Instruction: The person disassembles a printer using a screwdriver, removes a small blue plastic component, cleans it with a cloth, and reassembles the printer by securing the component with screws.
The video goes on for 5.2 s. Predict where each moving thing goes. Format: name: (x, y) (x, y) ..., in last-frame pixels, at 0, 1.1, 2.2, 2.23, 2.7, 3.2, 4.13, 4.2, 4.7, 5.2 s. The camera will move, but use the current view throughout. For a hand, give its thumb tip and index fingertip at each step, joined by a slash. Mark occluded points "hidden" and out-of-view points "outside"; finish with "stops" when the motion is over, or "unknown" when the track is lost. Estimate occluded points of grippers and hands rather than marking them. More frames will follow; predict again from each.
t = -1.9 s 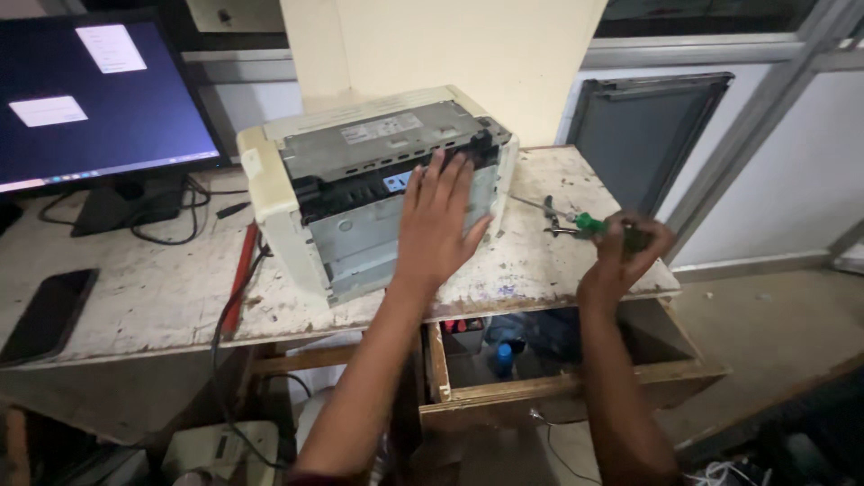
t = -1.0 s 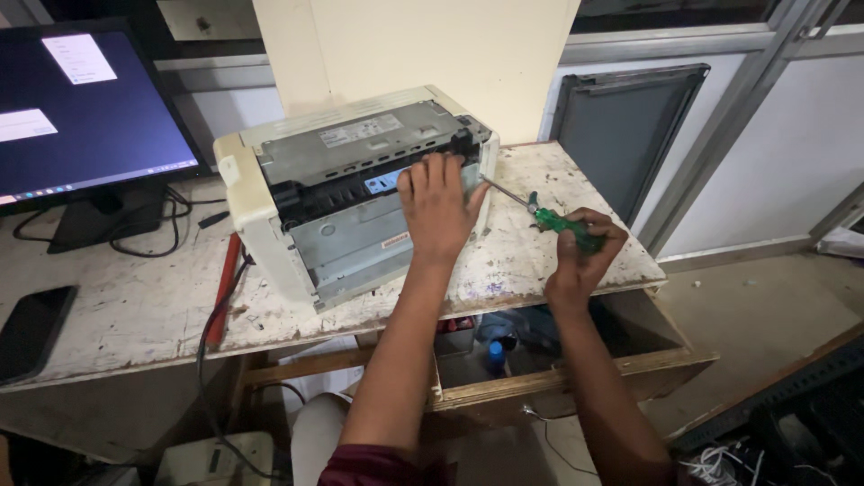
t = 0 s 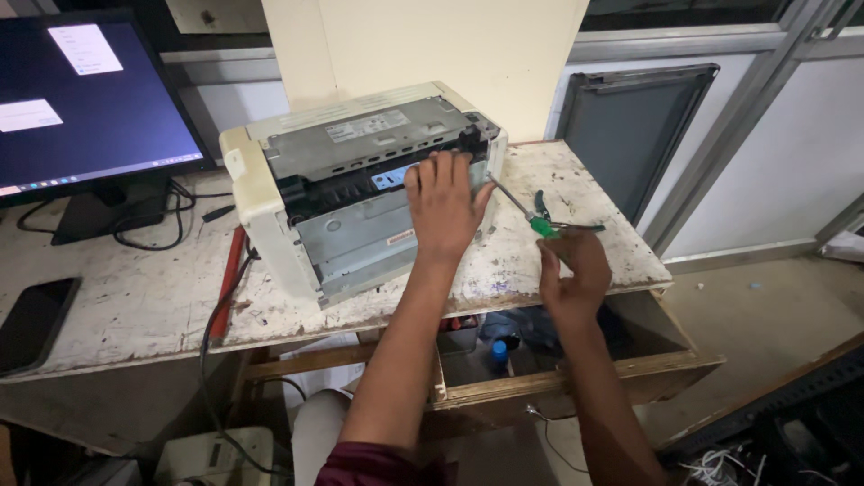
left hand: (492, 187)/(464, 157) (491, 181)/(466, 153) (490, 183)/(462, 157) (490, 184)/(462, 158) (489, 183)/(464, 159) (494, 188)/(462, 157) (493, 189)/(462, 157) (493, 188)/(462, 157) (486, 189)/(481, 168) (488, 189)/(480, 172)
right hand: (551, 243)/(551, 242) (538, 222)/(547, 241) (529, 227)/(541, 233) (529, 228)/(541, 230) (530, 226)/(538, 227) (531, 228)/(548, 214) (538, 216)/(558, 196) stops

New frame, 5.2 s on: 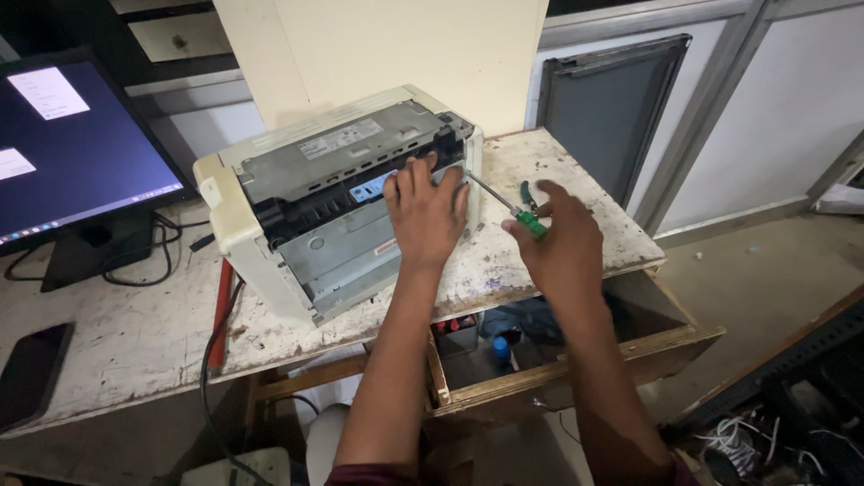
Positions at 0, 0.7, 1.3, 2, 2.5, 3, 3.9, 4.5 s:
green-handled screwdriver: (520, 216) (524, 225) (520, 217) (517, 225) (533, 218) (420, 292) (412, 309) (406, 313)
left hand: (465, 191)/(456, 174) (463, 187)/(462, 177) (464, 184)/(457, 180) (426, 267)/(420, 260) (325, 291)/(316, 283) (211, 230)/(241, 218) (274, 235)/(289, 222) (276, 233)/(291, 221)
right hand: (512, 217)/(534, 188) (520, 236)/(536, 219) (515, 225)/(524, 224) (512, 228)/(521, 225) (530, 223)/(540, 214) (419, 303)/(418, 277) (416, 325)/(411, 297) (411, 327)/(407, 299)

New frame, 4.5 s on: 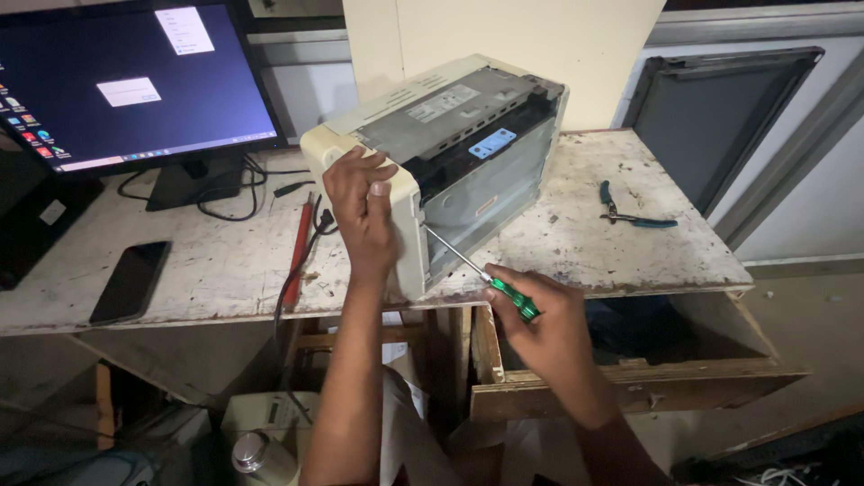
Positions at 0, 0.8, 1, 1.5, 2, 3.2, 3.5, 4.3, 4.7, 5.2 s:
left hand: (383, 180)/(395, 173) (389, 183)/(399, 175) (390, 183)/(400, 176) (383, 187)/(375, 159) (454, 268)/(465, 242) (473, 272)/(481, 250) (467, 271)/(478, 249) (450, 255)/(442, 238) (444, 265)/(446, 264) (439, 241)/(449, 242)
right hand: (491, 293)/(489, 267) (483, 285)/(491, 264) (481, 291)/(496, 281) (496, 288)/(495, 253) (502, 290)/(495, 282) (490, 293)/(510, 253) (497, 292)/(512, 256) (504, 293)/(507, 270) (502, 289)/(512, 280) (503, 317)/(521, 283)

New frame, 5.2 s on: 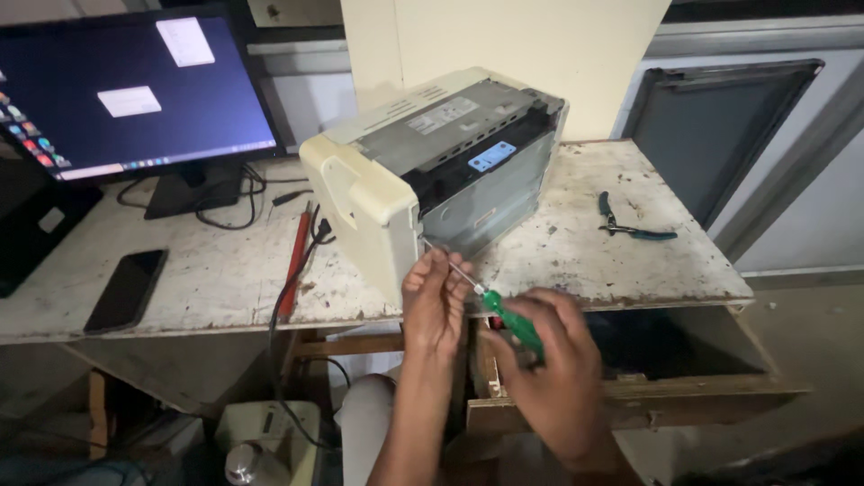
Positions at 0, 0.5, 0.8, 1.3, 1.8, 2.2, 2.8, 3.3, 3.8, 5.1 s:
green-handled screwdriver: (485, 294) (484, 298) (486, 296) (483, 298) (484, 295) (489, 290) (489, 289) (506, 297) (588, 298) (642, 190)
left hand: (435, 252)/(444, 253) (441, 253)/(451, 255) (445, 257)/(453, 255) (445, 255)/(453, 259) (446, 257)/(457, 255) (431, 270)/(435, 264) (414, 237)/(349, 200) (413, 256)/(353, 217) (439, 306)/(437, 294) (555, 178)/(556, 170)
right hand: (494, 334)/(512, 299) (523, 349)/(547, 319) (518, 340)/(536, 329) (517, 357)/(536, 329) (529, 351)/(539, 322) (523, 340)/(544, 313) (519, 328)/(533, 315) (545, 324)/(539, 314) (627, 313)/(635, 297) (693, 195)/(687, 193)

